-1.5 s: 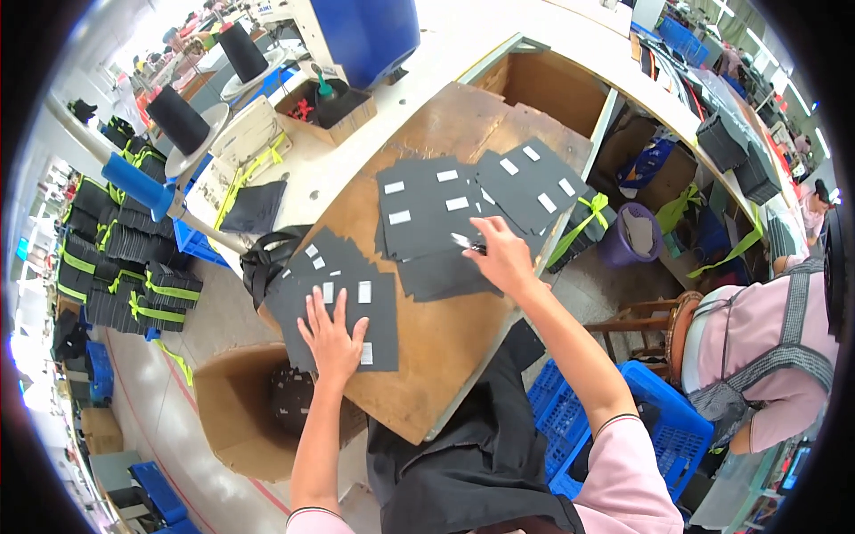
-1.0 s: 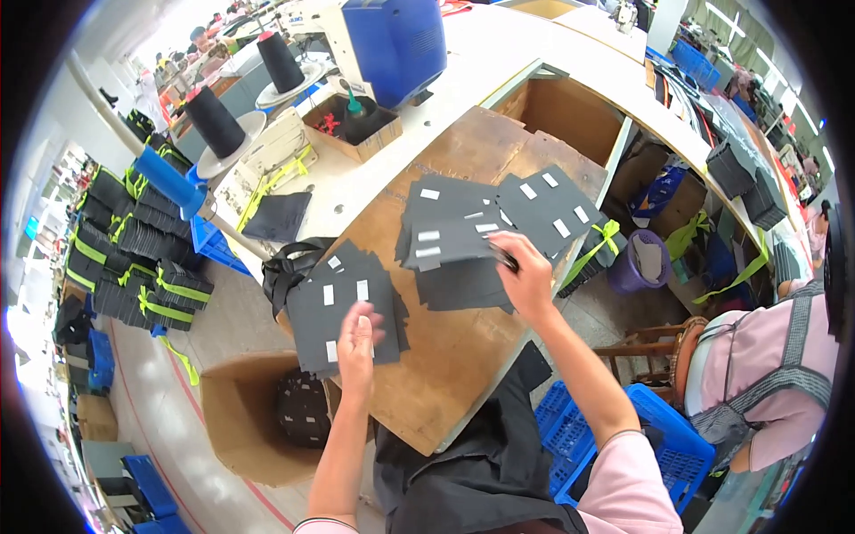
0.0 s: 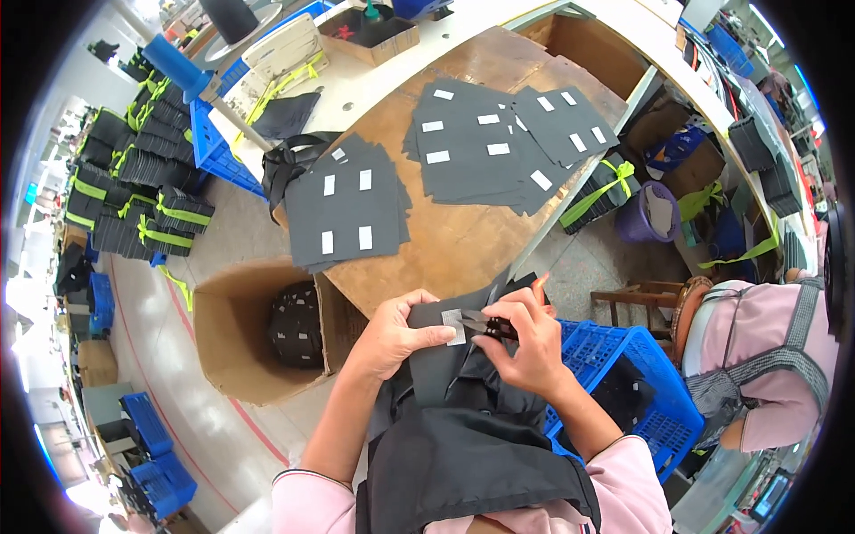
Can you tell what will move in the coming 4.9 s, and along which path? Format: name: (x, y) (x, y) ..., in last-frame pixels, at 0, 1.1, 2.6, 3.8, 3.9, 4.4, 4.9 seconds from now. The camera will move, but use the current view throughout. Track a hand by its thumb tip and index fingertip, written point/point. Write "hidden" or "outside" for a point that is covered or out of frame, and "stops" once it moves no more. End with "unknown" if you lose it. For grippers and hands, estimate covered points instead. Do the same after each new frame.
black thread snips: (490, 326) (507, 335) (520, 297) (506, 293) (498, 305) (467, 316) (475, 329)
dark gray fabric panel with white patches: (444, 344) (453, 353) (447, 339) (425, 329) (428, 328) (437, 335) (442, 346)
left hand: (454, 333)/(444, 312) (452, 318)/(456, 321) (465, 329)/(458, 308) (408, 301)/(425, 294) (428, 312)/(433, 301) (435, 322)/(431, 306) (439, 331)/(437, 317)
right hand: (484, 333)/(491, 311) (499, 338)/(510, 316) (498, 311)/(510, 285) (482, 303)/(484, 303) (478, 309)/(485, 300) (473, 325)/(473, 305) (486, 339)/(482, 319)

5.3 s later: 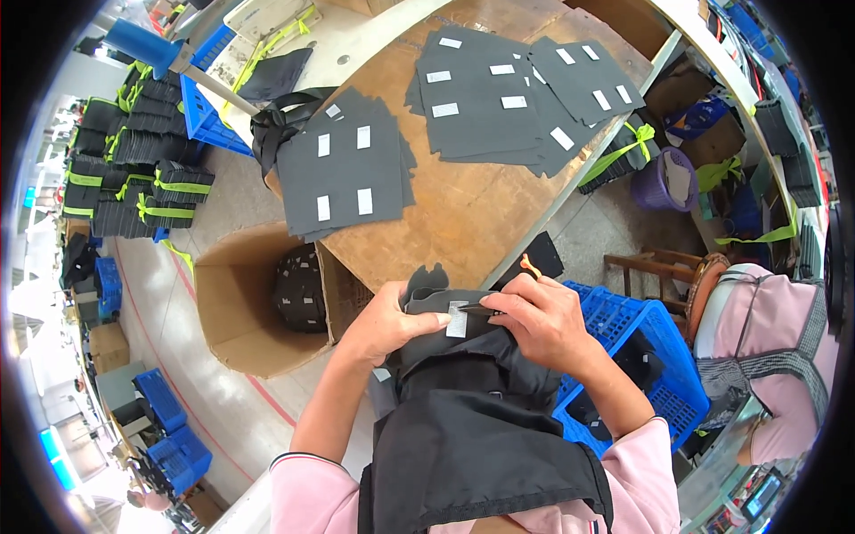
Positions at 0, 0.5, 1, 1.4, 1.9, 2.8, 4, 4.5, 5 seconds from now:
black thread snips: (482, 311) (515, 273) (517, 109) (546, 151) (552, 270) (533, 273) (501, 295) stops
dark gray fabric panel with white patches: (449, 330) (423, 290) (358, 184) (351, 171) stops
dark gray fabric panel with white patches: (477, 95) (477, 95) (476, 93) (473, 111) (465, 288) (466, 311) (477, 330) stops
left hand: (448, 319)/(446, 301) (419, 285)/(419, 252) (325, 180)/(280, 153) (441, 144)/(388, 63) (466, 275)/(465, 256) (462, 295)/(466, 273) (472, 299)/(459, 254) (473, 300)/(465, 252) (478, 299)/(466, 246)
right hand: (498, 320)/(493, 302) (502, 280)/(505, 258) (515, 122)/(534, 103) (539, 160)/(543, 144) (535, 276)/(552, 246) (519, 278)/(510, 277) (516, 309)/(518, 286) (527, 313)/(525, 295) (528, 317)/(530, 299)

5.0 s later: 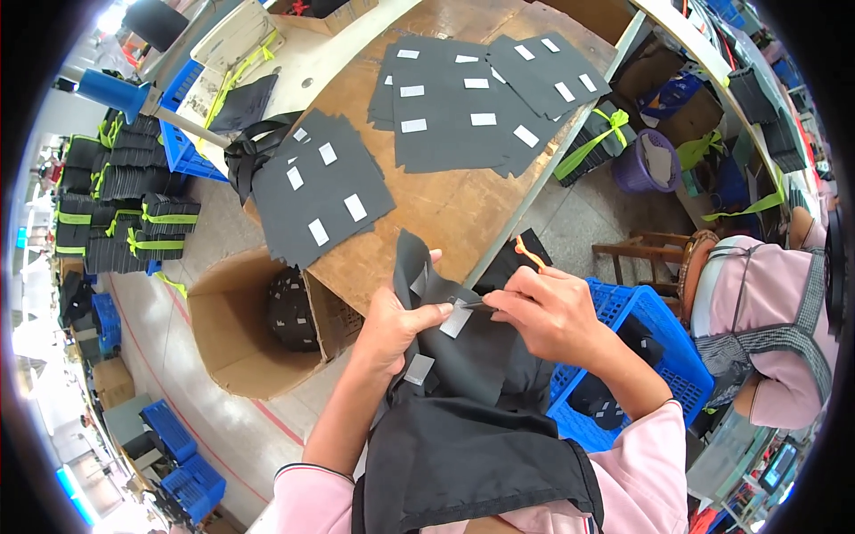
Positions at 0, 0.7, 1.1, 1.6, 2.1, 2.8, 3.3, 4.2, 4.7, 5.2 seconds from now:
black thread snips: (478, 306) (527, 271) (510, 218) (506, 295) (496, 305) (497, 308) (536, 289) (487, 324) (483, 311) (495, 118)
dark gray fabric panel with white patches: (456, 335) (471, 279) (475, 331) (452, 313) (449, 328) (443, 321) (450, 324) (444, 345) (442, 341) (323, 200)
left hand: (450, 307)/(436, 256) (428, 301)/(308, 235) (485, 318)/(485, 277) (437, 284)/(435, 263) (439, 292)/(442, 276) (436, 296)/(422, 272) (430, 291)/(421, 271) (459, 331)/(450, 314) (455, 324)/(450, 308) (342, 187)/(314, 156)
right hand: (503, 320)/(501, 302) (503, 289)/(509, 278) (477, 234)/(480, 223) (502, 307)/(514, 281) (483, 312)/(490, 290) (492, 312)/(501, 293) (515, 301)/(535, 266) (494, 336)/(495, 314) (486, 317)/(486, 302) (492, 122)/(514, 103)

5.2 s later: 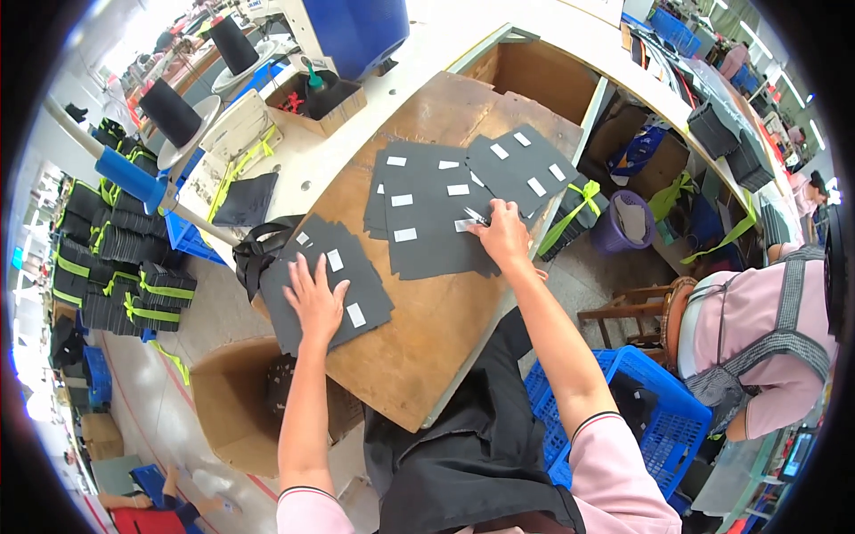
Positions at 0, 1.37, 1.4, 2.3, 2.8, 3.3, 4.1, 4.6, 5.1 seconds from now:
black thread snips: (478, 218) (472, 386) (472, 387) (460, 396) (462, 397) (499, 373) (482, 391) (475, 388) (488, 395)
dark gray fabric panel with white patches: (434, 218) (427, 409) (427, 410) (433, 420) stops
left hand: (346, 287)/(319, 257) (414, 374)/(427, 374) (415, 375)/(427, 375) (427, 388)/(437, 389) (427, 389)/(437, 390) (427, 389)/(435, 389) (433, 390)/(438, 387) (437, 396)/(440, 391) (440, 394)/(443, 390)
right hand: (476, 222)/(494, 202) (469, 394)/(470, 370) (470, 394)/(469, 372) (469, 403)/(466, 389) (469, 405)/(466, 389) (485, 383)/(487, 357) (482, 398)/(485, 381) (487, 397)/(480, 379) (493, 406)/(487, 393)

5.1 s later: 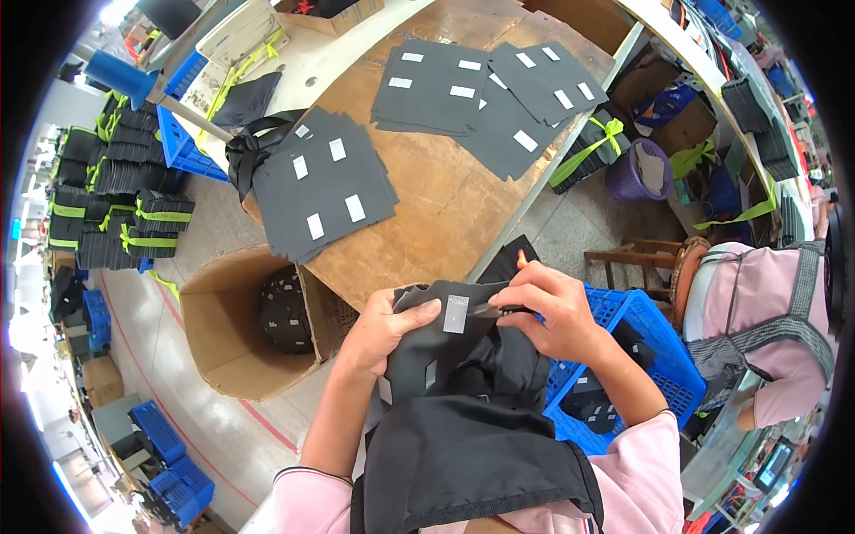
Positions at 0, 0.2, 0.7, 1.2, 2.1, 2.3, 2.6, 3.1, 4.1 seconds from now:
black thread snips: (498, 310) (482, 301) (508, 292) (484, 287) (483, 313) (479, 312) (489, 310) (513, 283) (520, 237)
dark gray fabric panel with white patches: (436, 335) (435, 337) (426, 277) (422, 345) (437, 336) (435, 338) (435, 337) (444, 321) (379, 256)
left hand: (443, 304)/(445, 300) (443, 306)/(447, 301) (373, 268)/(381, 250) (460, 320)/(458, 295) (438, 297)/(446, 298) (437, 300)/(445, 301) (439, 301)/(445, 301) (402, 282)/(424, 279) (352, 214)/(343, 204)
right hand: (503, 325)/(499, 307) (494, 312)/(490, 291) (485, 305)/(490, 323) (468, 295)/(471, 274) (483, 323)/(489, 302) (484, 321)/(488, 301) (486, 314)/(491, 296) (484, 306)/(500, 304) (504, 245)/(516, 226)

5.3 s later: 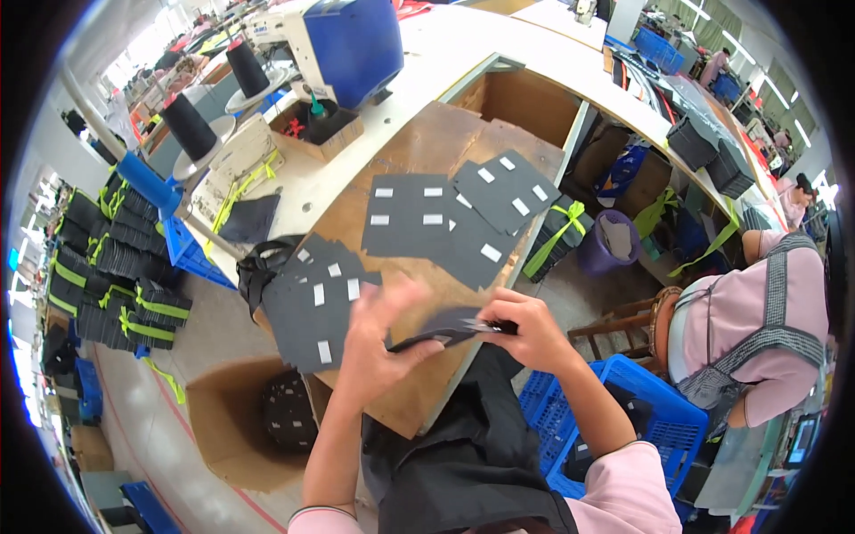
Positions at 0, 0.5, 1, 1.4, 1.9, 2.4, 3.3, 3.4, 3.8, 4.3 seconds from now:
black thread snips: (494, 326) (474, 393) (462, 396) (462, 398) (467, 394) (483, 380) (468, 427) (486, 429) (433, 387) (439, 392)
dark gray fabric panel with white patches: (444, 330) (427, 417) (433, 421) (431, 421) (433, 419) (427, 416) (401, 392) (396, 394) (410, 420) (405, 427)
left hand: (428, 327)/(386, 261) (419, 383)/(429, 380) (427, 387)/(437, 389) (427, 387)/(436, 389) (425, 388)/(434, 391) (414, 383)/(424, 383) (384, 388)/(379, 373) (377, 385)/(377, 372) (409, 406)/(403, 389) (415, 413)/(409, 395)
right hand: (486, 330)/(485, 321) (471, 402)/(472, 380) (466, 404)/(464, 386) (471, 403)/(469, 389) (465, 398)/(465, 385) (475, 392)/(485, 367) (455, 433)/(457, 433) (475, 427)/(475, 421) (438, 390)/(434, 374) (446, 396)/(441, 382)

